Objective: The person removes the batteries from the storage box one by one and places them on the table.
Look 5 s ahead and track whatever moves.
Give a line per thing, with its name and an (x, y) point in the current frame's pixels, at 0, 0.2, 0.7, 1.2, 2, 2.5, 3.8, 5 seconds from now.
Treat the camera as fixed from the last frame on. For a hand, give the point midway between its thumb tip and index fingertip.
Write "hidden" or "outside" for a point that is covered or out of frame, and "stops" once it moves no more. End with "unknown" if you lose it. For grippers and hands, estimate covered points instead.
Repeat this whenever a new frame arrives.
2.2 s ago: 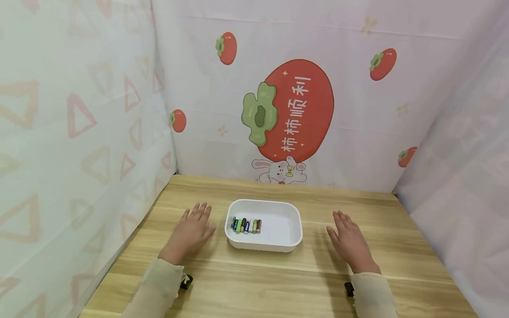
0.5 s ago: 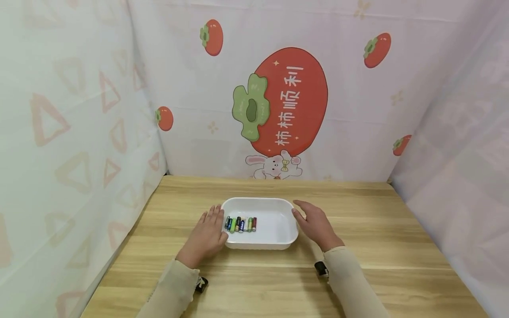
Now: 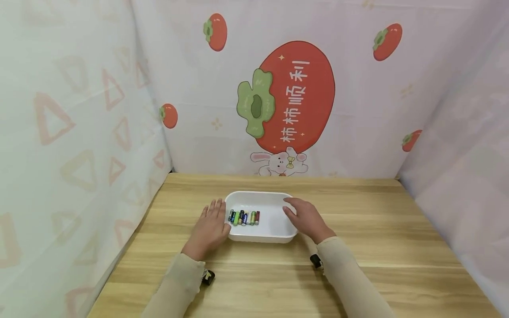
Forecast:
red battery: (258, 217) (258, 217) (258, 217) (258, 217) (258, 217) (259, 220) (263, 216) (274, 214)
right hand: (284, 206) (276, 207) (268, 204) (266, 206) (257, 214) (257, 220) (259, 213) (270, 209)

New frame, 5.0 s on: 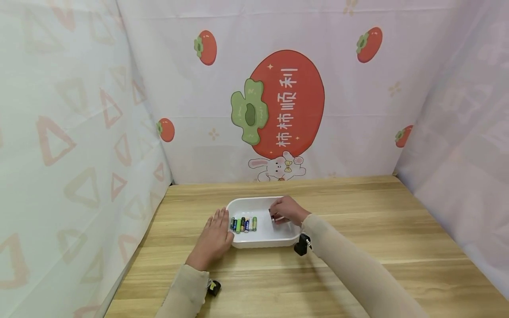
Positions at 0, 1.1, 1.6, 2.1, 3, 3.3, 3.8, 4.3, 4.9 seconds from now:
red battery: (272, 216) (290, 206) (299, 209) (312, 212) (319, 218) stops
right hand: (270, 212) (289, 203) (298, 205) (311, 209) (318, 215) stops

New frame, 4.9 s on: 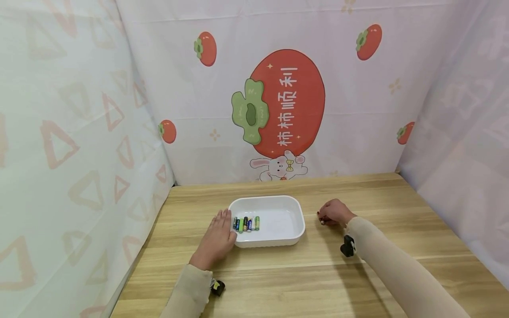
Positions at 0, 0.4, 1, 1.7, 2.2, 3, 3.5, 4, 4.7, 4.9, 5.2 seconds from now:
right hand: (320, 216) (322, 214) (314, 204) (300, 196) (283, 197) (271, 203) (264, 209) (260, 216) (259, 222) stops

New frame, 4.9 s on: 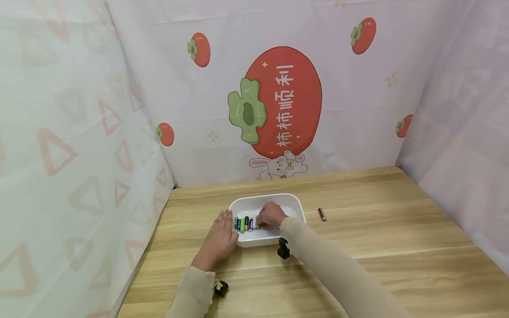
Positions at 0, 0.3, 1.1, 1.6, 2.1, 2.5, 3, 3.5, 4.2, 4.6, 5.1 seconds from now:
green and yellow battery: (258, 223) (259, 223) (260, 223) (263, 220) (265, 218) (267, 216) (274, 212) (281, 206) (293, 204) (300, 205) (307, 206)
right hand: (257, 224) (258, 226) (260, 226) (262, 222) (264, 220) (266, 217) (273, 212) (281, 206) (294, 204) (300, 205) (308, 206)

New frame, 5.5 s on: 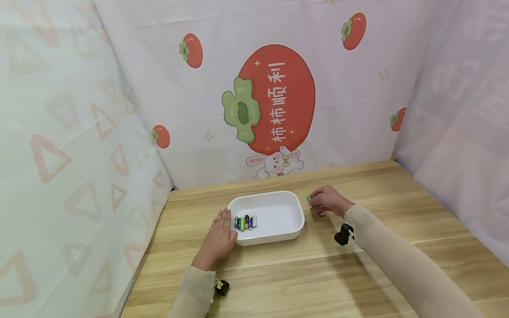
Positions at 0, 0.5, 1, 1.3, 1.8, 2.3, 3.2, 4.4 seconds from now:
green and yellow battery: (310, 202) (318, 201) (323, 205) (324, 207) (324, 207) (323, 208) (323, 208) hidden
right hand: (310, 201) (318, 200) (324, 204) (325, 204) (325, 206) (323, 208) (324, 207) (318, 209)

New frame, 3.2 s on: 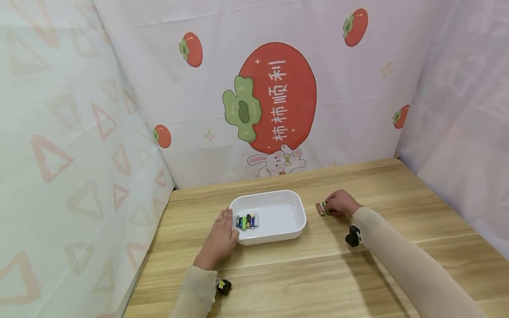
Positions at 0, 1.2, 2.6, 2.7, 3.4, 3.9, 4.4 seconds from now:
right hand: (326, 206) (320, 208) (324, 209) (323, 208) (324, 201) (319, 195) (306, 191)

